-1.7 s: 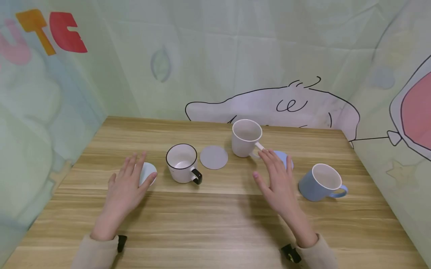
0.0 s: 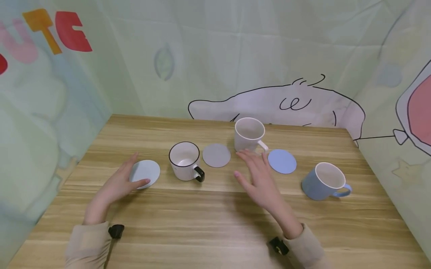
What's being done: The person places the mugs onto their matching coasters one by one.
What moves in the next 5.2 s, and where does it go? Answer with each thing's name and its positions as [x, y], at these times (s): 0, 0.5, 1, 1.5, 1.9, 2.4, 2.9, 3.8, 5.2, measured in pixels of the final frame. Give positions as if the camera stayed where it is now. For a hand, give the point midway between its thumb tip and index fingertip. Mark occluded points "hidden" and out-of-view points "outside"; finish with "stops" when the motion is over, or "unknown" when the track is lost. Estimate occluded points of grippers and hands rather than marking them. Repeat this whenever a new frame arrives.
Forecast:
left hand: [139, 167] [138, 169] [137, 172] [135, 174] [134, 175] unknown
right hand: [228, 163] [221, 164] [215, 165] [209, 165] [205, 167] [199, 168] [194, 169] [189, 172] [188, 173]

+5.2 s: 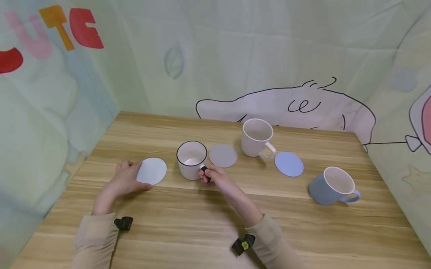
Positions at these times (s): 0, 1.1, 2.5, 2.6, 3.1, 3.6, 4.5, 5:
white mug with black rim and handle: [192, 160] [188, 161] [173, 162] [172, 161] [164, 160] [158, 160] [150, 162] [147, 161]
right hand: [195, 173] [194, 173] [182, 172] [180, 172] [173, 171] [167, 171] [156, 173] [153, 173]

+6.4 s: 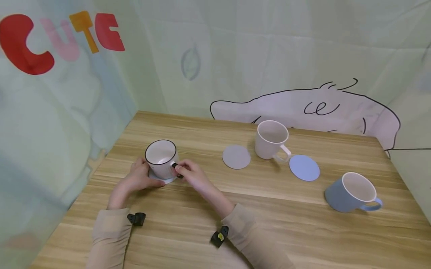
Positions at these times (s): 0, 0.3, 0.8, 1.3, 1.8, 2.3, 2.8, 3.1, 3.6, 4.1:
left hand: [152, 173] [153, 173] [149, 171] [148, 169] [149, 163] [146, 159] [146, 157] [148, 154] [154, 150] [164, 146]
right hand: [168, 168] [169, 167] [172, 168] [179, 166] [185, 164] [192, 162] [202, 161] [208, 158] [212, 157] [218, 156]

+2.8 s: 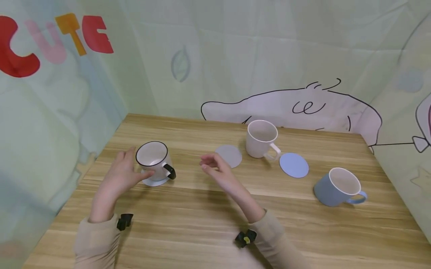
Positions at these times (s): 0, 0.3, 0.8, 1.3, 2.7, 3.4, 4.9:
left hand: [137, 159] [139, 156] [145, 152] [155, 147] [186, 137] [195, 140] [208, 145]
right hand: [194, 161] [199, 159] [204, 157] [209, 156] [230, 153] [243, 152] [263, 146]

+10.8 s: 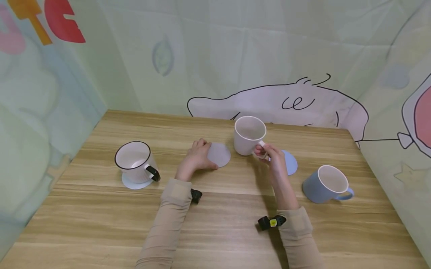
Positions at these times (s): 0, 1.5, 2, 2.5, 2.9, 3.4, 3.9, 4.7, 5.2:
tall plain white mug: [249, 135] [238, 137] [232, 138] [227, 140] [223, 140] [220, 142] stops
left hand: [207, 154] [208, 154] [207, 154] [207, 155] [206, 154] [204, 152] [205, 152] [202, 149] [198, 149]
right hand: [253, 145] [244, 147] [239, 149] [234, 149] [229, 150] [226, 151] [226, 151] [230, 150] [236, 150]

